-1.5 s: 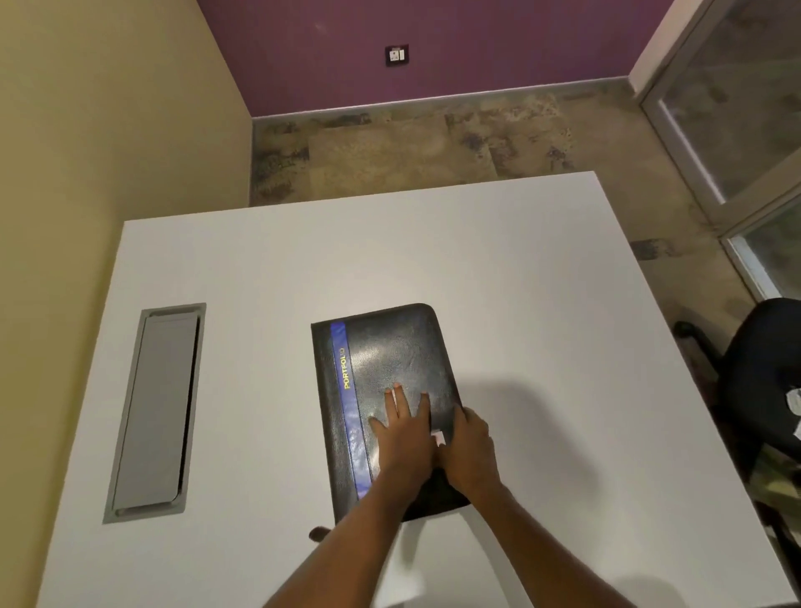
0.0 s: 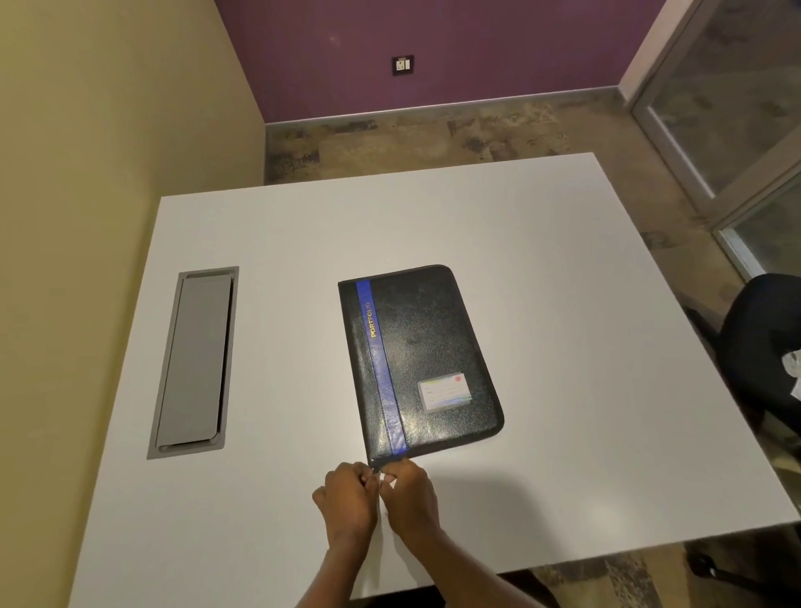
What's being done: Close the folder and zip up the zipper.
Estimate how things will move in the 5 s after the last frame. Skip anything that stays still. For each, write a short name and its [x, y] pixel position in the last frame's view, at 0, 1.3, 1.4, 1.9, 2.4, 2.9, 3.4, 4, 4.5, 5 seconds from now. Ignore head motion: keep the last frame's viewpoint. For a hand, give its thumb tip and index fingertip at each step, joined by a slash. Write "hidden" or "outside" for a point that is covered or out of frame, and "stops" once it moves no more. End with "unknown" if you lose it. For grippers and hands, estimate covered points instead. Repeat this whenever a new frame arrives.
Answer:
black zippered portfolio folder with blue stripe: [417, 361] [418, 364] [419, 363] [423, 358] [422, 365] [421, 366] [423, 355] [423, 335] stops
left hand: [365, 476]/[372, 486] [356, 485]/[354, 496] [355, 484]/[354, 495] [434, 471]/[432, 419] [512, 420]/[502, 400] [498, 452]/[491, 412] [497, 402]/[496, 396] [483, 322]/[457, 287] [464, 282]/[435, 258] [474, 288]/[451, 266]
right hand: [383, 481]/[387, 486] [486, 467]/[481, 467] [502, 453]/[499, 459] [511, 431]/[507, 437] [511, 430]/[511, 438] [504, 409]/[512, 407] [483, 345]/[493, 342] [472, 305]/[480, 309] [471, 306]/[479, 311] [470, 270]/[471, 276]

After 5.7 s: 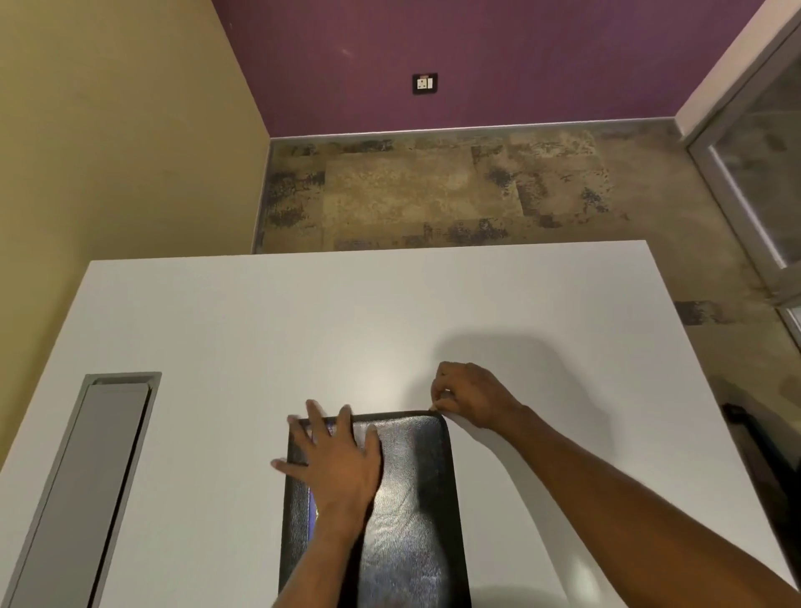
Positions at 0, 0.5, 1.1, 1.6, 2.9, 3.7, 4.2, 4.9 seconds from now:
black zippered portfolio folder with blue stripe: [372, 520] [373, 513] [384, 511] [381, 508] [383, 570] [388, 548] [305, 481] [239, 370]
left hand: [370, 429]/[349, 409] [362, 427]/[343, 414] [378, 426]/[361, 406] [340, 434]/[303, 412] outside/[306, 568] [335, 574]/[307, 580] [249, 507]/[228, 505] [194, 386]/[176, 387]
right hand: [433, 404]/[439, 402] [401, 394]/[403, 394] [373, 391]/[374, 395] [335, 400]/[336, 401] [429, 602]/[464, 552] [447, 592]/[479, 564] [365, 512]/[395, 487] [289, 391]/[315, 372]

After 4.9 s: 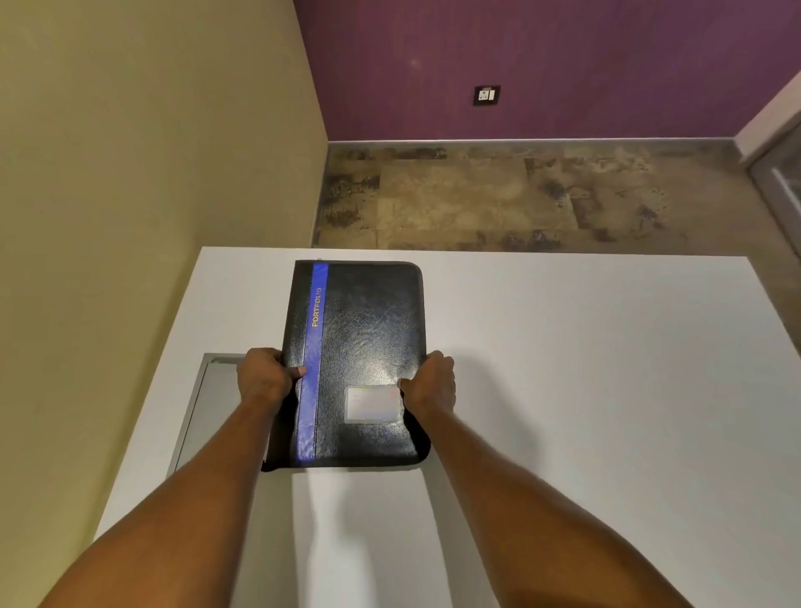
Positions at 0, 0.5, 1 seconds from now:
black zippered portfolio folder with blue stripe: [353, 359] [362, 366] [364, 384]
left hand: [309, 371]/[291, 371] [314, 389]/[299, 384] [351, 472]/[322, 434]
right hand: [402, 381]/[425, 365] [411, 395]/[430, 379] [409, 489]/[432, 442]

